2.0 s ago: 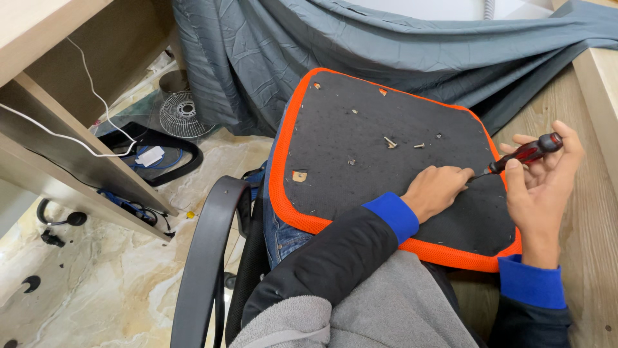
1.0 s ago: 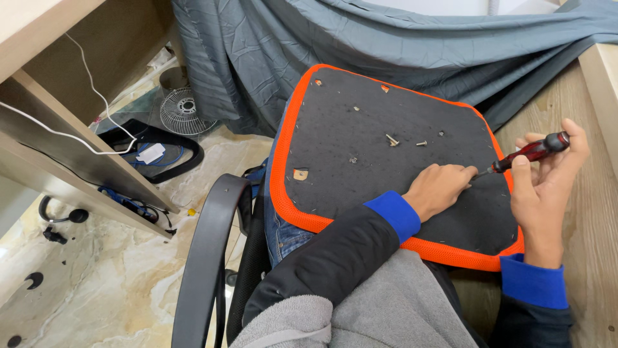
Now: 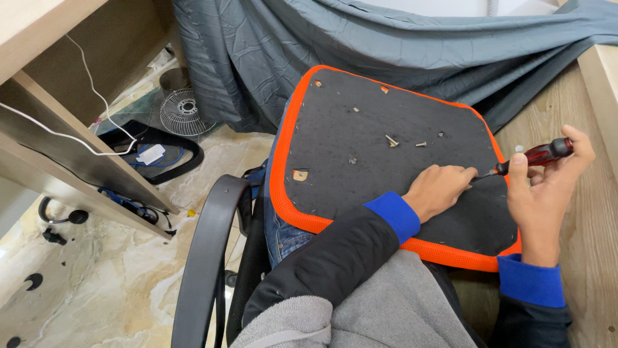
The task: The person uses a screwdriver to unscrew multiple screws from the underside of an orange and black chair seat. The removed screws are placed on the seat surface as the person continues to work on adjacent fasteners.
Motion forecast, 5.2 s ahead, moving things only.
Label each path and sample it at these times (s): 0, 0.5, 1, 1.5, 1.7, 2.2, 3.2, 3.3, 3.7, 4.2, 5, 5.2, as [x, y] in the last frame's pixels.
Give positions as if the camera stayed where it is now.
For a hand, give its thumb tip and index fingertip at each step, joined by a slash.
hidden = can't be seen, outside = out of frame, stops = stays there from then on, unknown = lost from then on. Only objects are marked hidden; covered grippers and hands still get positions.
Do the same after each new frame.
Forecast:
red and black screwdriver: [531, 158] [523, 155] [529, 160] [530, 158] [527, 158] [526, 156] [528, 161] [527, 157] [528, 148] [442, 128] [406, 130] [403, 127]
left hand: [470, 185]/[469, 179] [469, 185]/[469, 178] [470, 186]/[469, 179] [469, 185]/[468, 179] [470, 185]/[467, 178] [464, 188]/[467, 179] [451, 196]/[454, 184] [451, 196]/[452, 184] [428, 201]/[427, 183] [360, 169]/[360, 159] [348, 163]/[356, 155] [348, 163]/[354, 155]
right hand: [516, 156]/[566, 131] [509, 164]/[555, 132] [512, 157]/[564, 131] [515, 162]/[567, 132] [511, 164]/[562, 136] [513, 161]/[564, 130] [516, 161]/[565, 136] [517, 166]/[567, 133] [520, 161]/[581, 133] [436, 130]/[488, 99] [399, 132]/[441, 102] [398, 132]/[438, 99]

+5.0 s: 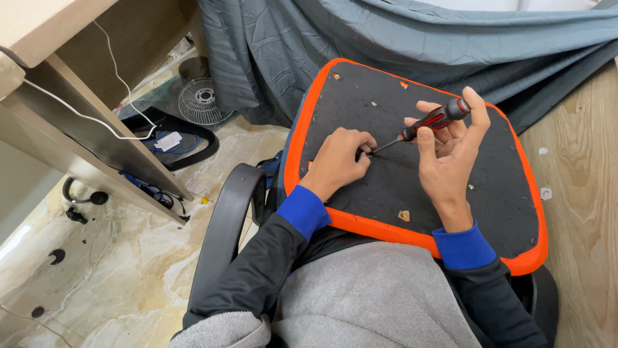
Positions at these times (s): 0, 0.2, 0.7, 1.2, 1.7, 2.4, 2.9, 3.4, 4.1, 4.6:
right hand: [419, 124]/[465, 94] [418, 125]/[462, 91] [408, 128]/[444, 91] [403, 120]/[449, 87] [418, 128]/[457, 91] [430, 136]/[470, 100] [416, 130]/[467, 100] [429, 129]/[468, 89] [422, 128]/[464, 95] [421, 125]/[469, 96]

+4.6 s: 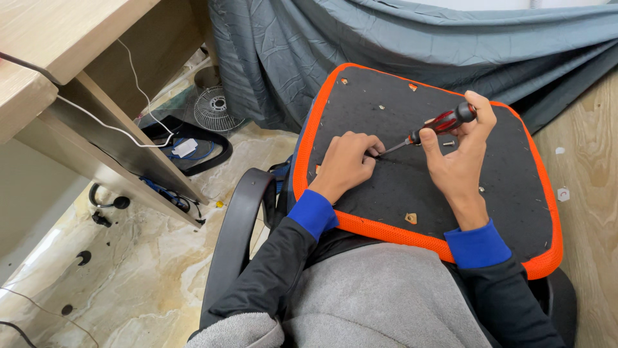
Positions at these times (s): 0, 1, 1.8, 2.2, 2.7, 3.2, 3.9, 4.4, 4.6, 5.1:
red and black screwdriver: [436, 127] [431, 124] [426, 119] [427, 116] [422, 121] [421, 121] [420, 120] [418, 117] [422, 114] [423, 117]
left hand: [369, 156]/[380, 150] [392, 156]/[386, 152] [396, 149]/[386, 149] [400, 144]/[392, 143] [401, 144]/[390, 147] [399, 147]/[393, 143] [399, 147]/[390, 146] [400, 145]/[390, 146] [401, 146]/[390, 146] [383, 159]/[383, 149]
right hand: [427, 128]/[473, 99] [420, 127]/[461, 92] [417, 123]/[458, 87] [416, 128]/[455, 86] [413, 132]/[445, 90] [414, 129]/[447, 84] [418, 125]/[444, 82] [404, 129]/[436, 82] [409, 119]/[444, 74] [412, 128]/[446, 83]

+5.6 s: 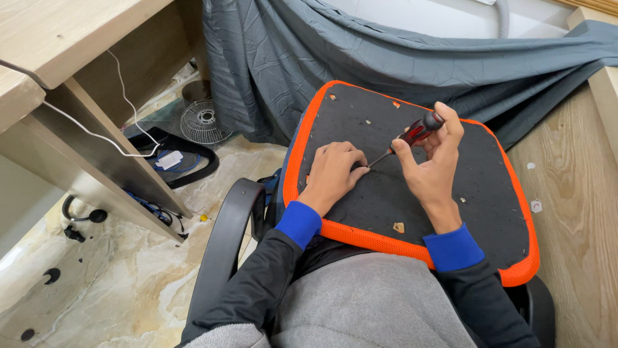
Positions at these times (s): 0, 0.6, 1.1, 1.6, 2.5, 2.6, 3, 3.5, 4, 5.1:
red and black screwdriver: [410, 136] [420, 139] stops
left hand: [366, 170]/[363, 165] [367, 169]/[364, 165] [368, 170]/[363, 168] [366, 171]/[363, 167] [364, 171]/[361, 163] [364, 171]/[361, 164] [363, 171]/[360, 166] [361, 170]/[360, 166] [361, 169]/[358, 164] [353, 162]/[355, 151]
right hand: [397, 140]/[439, 106] [411, 144]/[458, 116] [409, 146]/[457, 117] [406, 144]/[456, 116] [414, 143]/[461, 115] [412, 144]/[457, 117] [411, 144]/[456, 116] [404, 147]/[456, 118] [415, 143]/[459, 116] [412, 146]/[459, 118]

